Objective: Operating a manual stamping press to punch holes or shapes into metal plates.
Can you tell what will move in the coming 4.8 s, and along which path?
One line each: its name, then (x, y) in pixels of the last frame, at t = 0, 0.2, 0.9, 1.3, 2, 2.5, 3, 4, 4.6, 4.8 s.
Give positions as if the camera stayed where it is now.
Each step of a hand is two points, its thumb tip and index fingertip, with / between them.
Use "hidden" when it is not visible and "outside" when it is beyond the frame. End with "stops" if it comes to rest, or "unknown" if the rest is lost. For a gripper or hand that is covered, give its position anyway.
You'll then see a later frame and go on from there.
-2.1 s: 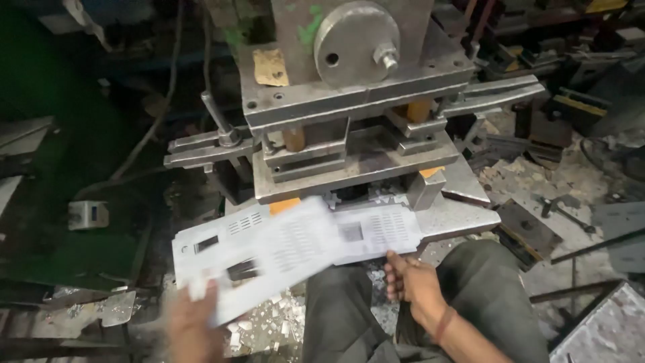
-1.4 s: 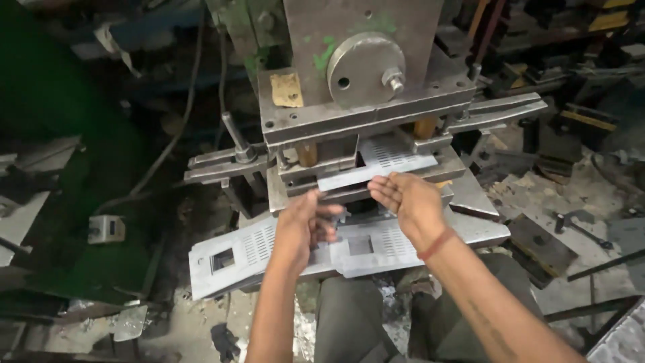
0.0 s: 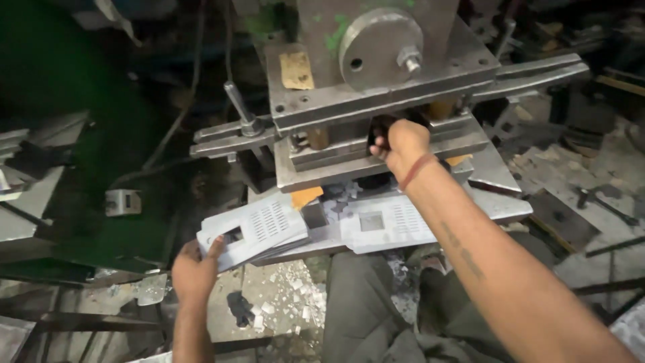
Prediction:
slotted metal plate: hidden (395, 122) (392, 221) (392, 221) (392, 221) (392, 221) (392, 221) hidden hidden hidden
slotted metal plate: (253, 229) (242, 235) (267, 249) (397, 150) (396, 113) hidden hidden (395, 220) stops
slotted metal plate: hidden hidden (246, 231) (246, 231) (246, 231) (246, 232) (229, 246) (247, 248) (398, 132) (400, 118)
left hand: (219, 241)/(202, 248) (207, 248)/(187, 253) (216, 282)/(201, 261) (333, 164)/(343, 164) (325, 267)/(327, 248) (208, 255)/(205, 259) (185, 270)/(176, 268) (187, 271)/(177, 267) (344, 185)/(345, 181) (361, 238)/(366, 227)
right hand: (396, 130)/(383, 123) (399, 132)/(390, 132) (391, 266)/(385, 269) (421, 163)/(418, 164) (396, 130)/(385, 127) (397, 133)/(386, 128) (398, 125)/(387, 120) (365, 295)/(353, 278) (407, 141)/(402, 141) (402, 131)/(394, 122)

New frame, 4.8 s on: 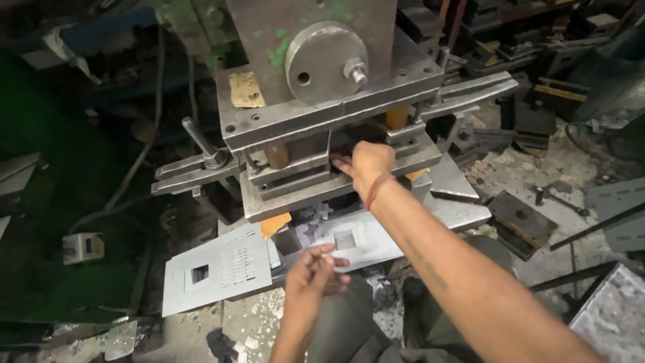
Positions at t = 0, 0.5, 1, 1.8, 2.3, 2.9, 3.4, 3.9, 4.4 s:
slotted metal plate: (353, 139) hidden hidden (353, 242) stops
slotted metal plate: (219, 268) (219, 268) (219, 265) (326, 243) (356, 191) hidden hidden hidden (354, 146)
left hand: (329, 259)/(333, 246) (308, 287)/(307, 269) (181, 278)/(161, 289) (267, 262)/(258, 254) (303, 208)/(306, 201) (318, 264)/(319, 246) (334, 295)/(333, 276) (181, 278)/(141, 281) (169, 283)/(145, 289)
right hand: (359, 150)/(351, 142) (353, 152)/(344, 150) (357, 150)/(344, 144) (361, 282)/(353, 269) (384, 215)/(374, 217) (361, 148)/(350, 146) (352, 149)/(344, 149) (349, 153)/(339, 149) (352, 155)/(341, 156)

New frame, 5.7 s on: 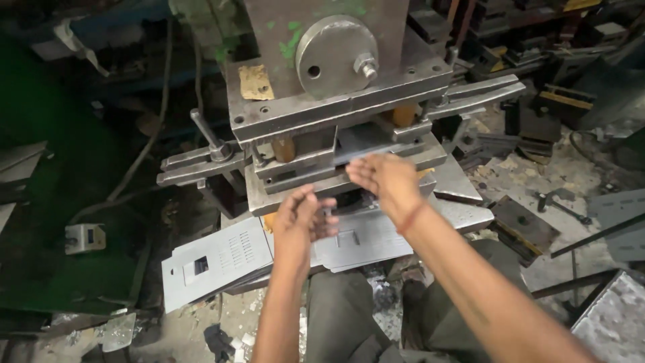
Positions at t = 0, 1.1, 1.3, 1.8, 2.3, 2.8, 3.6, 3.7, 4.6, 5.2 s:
slotted metal plate: (361, 149) hidden hidden (363, 229) (357, 245) (357, 245) (357, 245) (357, 245) (357, 245) hidden
slotted metal plate: (218, 262) (216, 262) (190, 269) (178, 301) (360, 200) (356, 175) (358, 136) (361, 134) (359, 212) (360, 240)
slotted metal plate: hidden hidden (225, 258) (225, 258) (225, 258) (225, 258) (225, 258) (225, 258) (212, 264) (179, 294)
left hand: (310, 193)/(310, 187) (181, 281)/(171, 287) (151, 286)/(142, 292) (128, 343)/(117, 330) (312, 217)/(309, 206) (311, 206)/(316, 197) (312, 295)/(314, 276) (292, 295)/(293, 275) (172, 276)/(148, 275) (116, 345)/(123, 342)
right hand: (373, 157)/(366, 156) (359, 153)/(350, 148) (361, 149)/(349, 144) (387, 250)/(390, 257) (383, 221)/(373, 229) (379, 186)/(376, 185) (351, 147)/(344, 148) (351, 146)/(344, 148) (388, 235)/(378, 233) (352, 309)/(348, 313)

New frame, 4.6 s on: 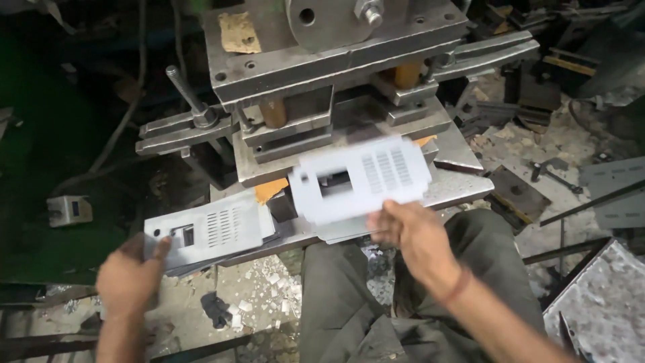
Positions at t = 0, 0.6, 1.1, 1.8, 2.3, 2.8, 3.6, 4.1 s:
slotted metal plate: (360, 178) (360, 208) (360, 208) (360, 208) (360, 208) (360, 208) hidden hidden
slotted metal plate: (205, 231) (170, 261) (364, 142) (362, 110) (360, 89) (358, 127) (354, 213) (354, 213)
slotted metal plate: hidden (215, 227) (215, 227) (215, 227) (215, 227) (221, 221) (177, 248) (350, 164)
left hand: (163, 243)/(139, 241) (108, 311)/(115, 309) (315, 165)/(316, 165) (320, 235)/(331, 223) (323, 260)/(327, 241) (195, 233)/(174, 235) (116, 262)/(116, 261) (297, 184)/(294, 176)
right hand: (390, 202)/(379, 201) (349, 277)/(345, 280) (387, 156)/(378, 158) (366, 109)/(356, 102) (356, 111)/(344, 108) (369, 104)/(354, 111) (385, 236)/(388, 254) (392, 191)/(376, 183)

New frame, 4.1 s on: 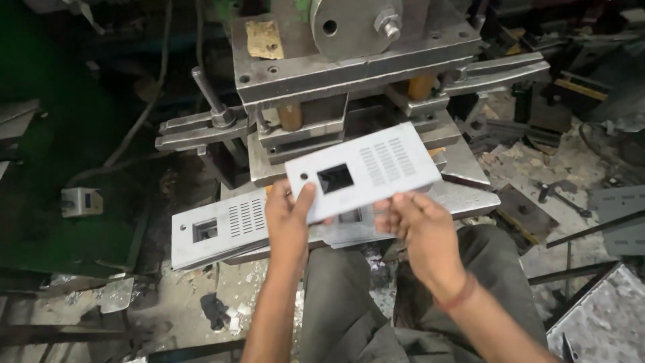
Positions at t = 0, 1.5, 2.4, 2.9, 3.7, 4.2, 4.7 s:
slotted metal plate: (363, 171) hidden (372, 211) stops
slotted metal plate: (223, 226) (230, 223) (263, 232) (369, 135) (364, 105) (360, 128) (356, 152)
slotted metal plate: hidden hidden (227, 217) (227, 217) (227, 217) (226, 225) (177, 241)
left hand: (309, 188)/(306, 181) (197, 234)/(180, 233) (228, 292)/(207, 257) (308, 153)/(315, 155) (287, 249)/(288, 226) (196, 236)/(177, 238) (117, 249)/(120, 248)
right hand: (401, 199)/(385, 191) (377, 121)/(364, 123) (370, 256)/(373, 265) (388, 142)/(383, 142) (371, 124)/(360, 120) (372, 123)/(356, 126) (391, 158)/(373, 158)

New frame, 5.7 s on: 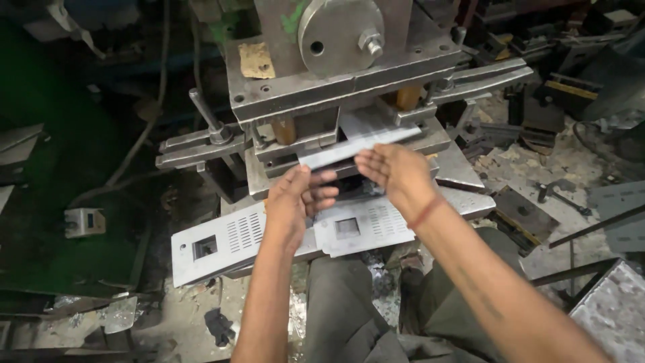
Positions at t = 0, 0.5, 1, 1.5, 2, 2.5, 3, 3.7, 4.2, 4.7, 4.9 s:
slotted metal plate: (359, 144) (359, 114) (360, 116) (361, 155) (361, 206) (392, 221) stops
slotted metal plate: (223, 242) (223, 242) (223, 242) (223, 242) (203, 252) (215, 251) (203, 262) (338, 198) (366, 130) (356, 121) (355, 123)
left hand: (303, 169)/(312, 167) (301, 255)/(309, 241) (272, 270)/(275, 250) (192, 258)/(175, 265) (167, 274)/(146, 293) (175, 264)/(151, 272) (164, 264)/(142, 257) (278, 225)/(261, 207) (308, 179)/(294, 163) (321, 278)/(319, 255) (295, 288)/(290, 265)
right hand: (379, 144)/(374, 148) (367, 130)/(355, 127) (359, 136)/(348, 133) (360, 134)/(348, 136) (397, 225)/(386, 223) (373, 277)/(368, 285) (375, 284)/(370, 292) (365, 230)/(352, 232) (377, 137)/(366, 139) (364, 137)/(353, 133) (362, 137)/(352, 135)

